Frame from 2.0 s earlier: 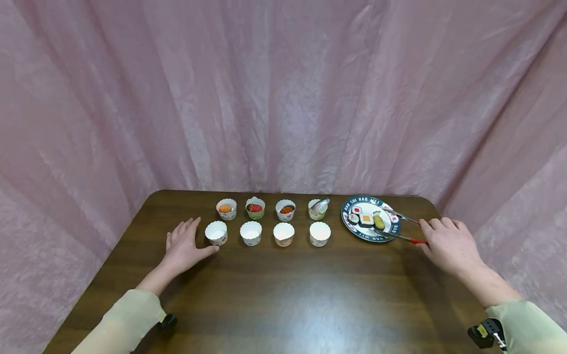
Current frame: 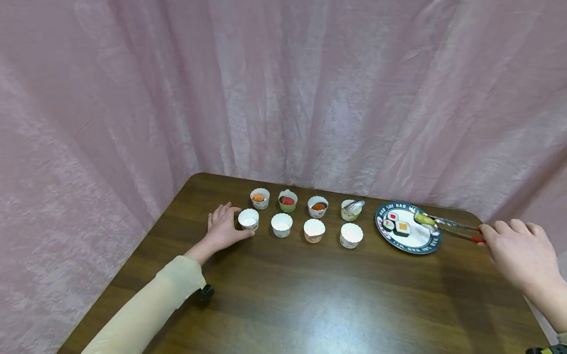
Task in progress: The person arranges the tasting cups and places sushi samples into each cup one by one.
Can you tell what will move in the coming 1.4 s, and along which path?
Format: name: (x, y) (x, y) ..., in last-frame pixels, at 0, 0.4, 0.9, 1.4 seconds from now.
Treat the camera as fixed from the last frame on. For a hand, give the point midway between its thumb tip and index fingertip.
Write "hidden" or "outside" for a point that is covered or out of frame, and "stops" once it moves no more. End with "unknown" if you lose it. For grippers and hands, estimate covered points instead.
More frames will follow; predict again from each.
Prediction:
metal tongs with red handles: (462, 231) (440, 214) (376, 194) (326, 191)
oval sushi with green topping: (424, 220) (401, 207) (341, 195) (293, 199)
right hand: (479, 242) (457, 219) (391, 191) (336, 183)

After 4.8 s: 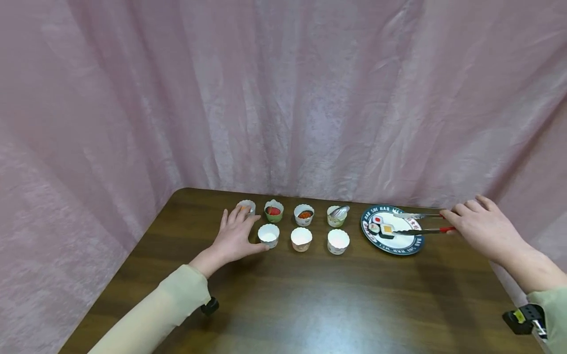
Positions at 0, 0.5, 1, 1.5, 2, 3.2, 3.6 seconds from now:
metal tongs with red handles: (432, 223) (426, 228) (421, 229) (420, 231) (423, 229) (396, 212) (360, 208)
square sushi with yellow center: (387, 231) (387, 231) (387, 231) (388, 231) (391, 229) (362, 216) (328, 215)
right hand: (441, 224) (432, 227) (428, 230) (428, 232) (431, 229) (406, 208) (369, 200)

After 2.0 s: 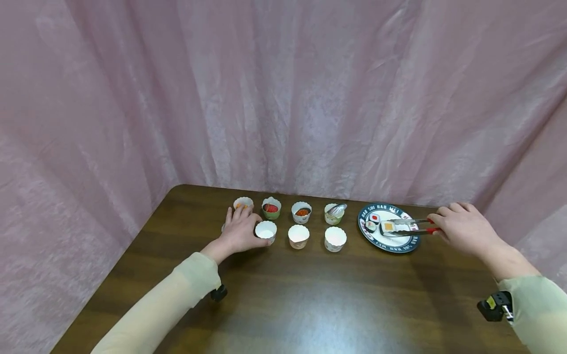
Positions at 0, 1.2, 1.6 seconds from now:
metal tongs with red handles: (419, 227) (393, 210) (357, 206)
square sushi with yellow center: (388, 227) (359, 213) (325, 212)
right hand: (428, 227) (403, 206) (366, 198)

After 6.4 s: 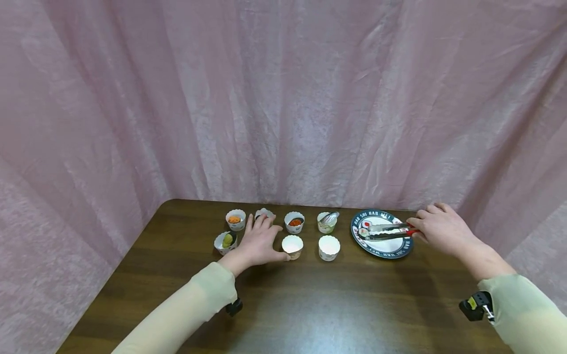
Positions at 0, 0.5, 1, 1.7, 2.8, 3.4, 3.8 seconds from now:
metal tongs with red handles: (399, 231) (398, 232) (397, 231) (396, 232) (401, 229) (391, 219) (366, 217)
round sushi with pink center: (363, 233) (363, 233) (363, 233) (364, 232) (367, 230) (358, 220) (334, 221)
right hand: (407, 231) (407, 231) (405, 231) (403, 232) (407, 228) (401, 218) (374, 214)

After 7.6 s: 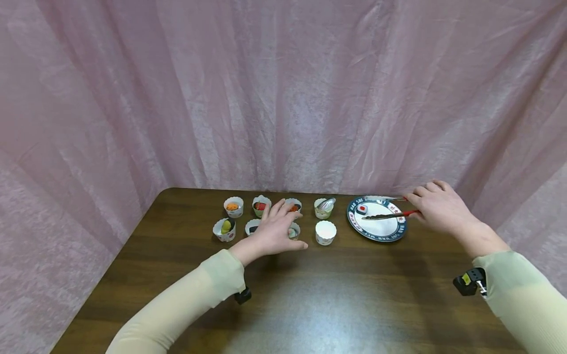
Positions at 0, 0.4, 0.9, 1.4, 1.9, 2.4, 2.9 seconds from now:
left hand: (302, 229) (312, 230) (317, 230) (321, 231) stops

